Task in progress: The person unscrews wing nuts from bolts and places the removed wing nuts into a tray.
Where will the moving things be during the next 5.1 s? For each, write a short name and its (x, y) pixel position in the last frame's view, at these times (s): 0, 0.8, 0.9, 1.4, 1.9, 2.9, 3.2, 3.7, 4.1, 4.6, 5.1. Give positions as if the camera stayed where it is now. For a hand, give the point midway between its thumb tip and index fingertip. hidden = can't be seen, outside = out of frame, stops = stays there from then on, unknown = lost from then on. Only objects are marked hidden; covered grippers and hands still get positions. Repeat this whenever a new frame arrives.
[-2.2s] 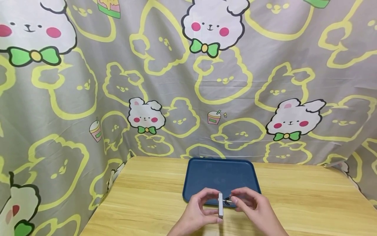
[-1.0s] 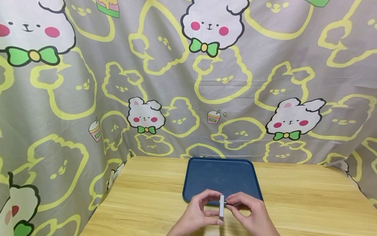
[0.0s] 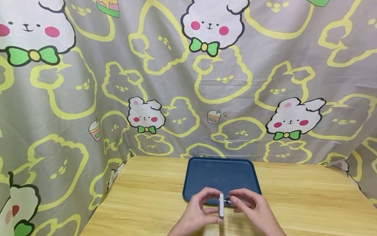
right hand: (231, 197) (230, 205) (229, 205) (227, 207) (228, 200) (230, 204) (229, 205) (227, 208) (226, 208) (230, 200) (229, 204)

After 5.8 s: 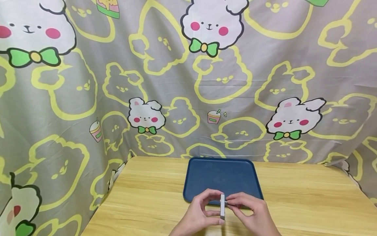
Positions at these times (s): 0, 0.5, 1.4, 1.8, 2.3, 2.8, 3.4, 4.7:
right hand: (228, 208) (227, 207) (230, 204) (228, 207) (229, 211) (230, 198) (230, 204) (231, 198)

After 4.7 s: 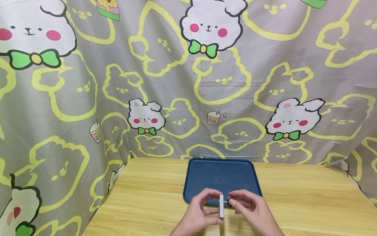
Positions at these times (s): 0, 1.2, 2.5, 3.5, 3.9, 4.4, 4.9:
right hand: (230, 199) (229, 207) (231, 204) (228, 209) (228, 209) (232, 201) (232, 204)

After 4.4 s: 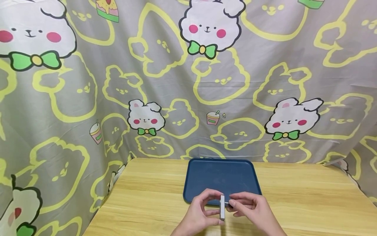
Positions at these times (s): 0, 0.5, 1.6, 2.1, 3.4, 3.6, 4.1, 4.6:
right hand: (231, 201) (232, 204) (229, 211) (230, 200) (228, 210) (228, 210) (233, 198) (231, 203)

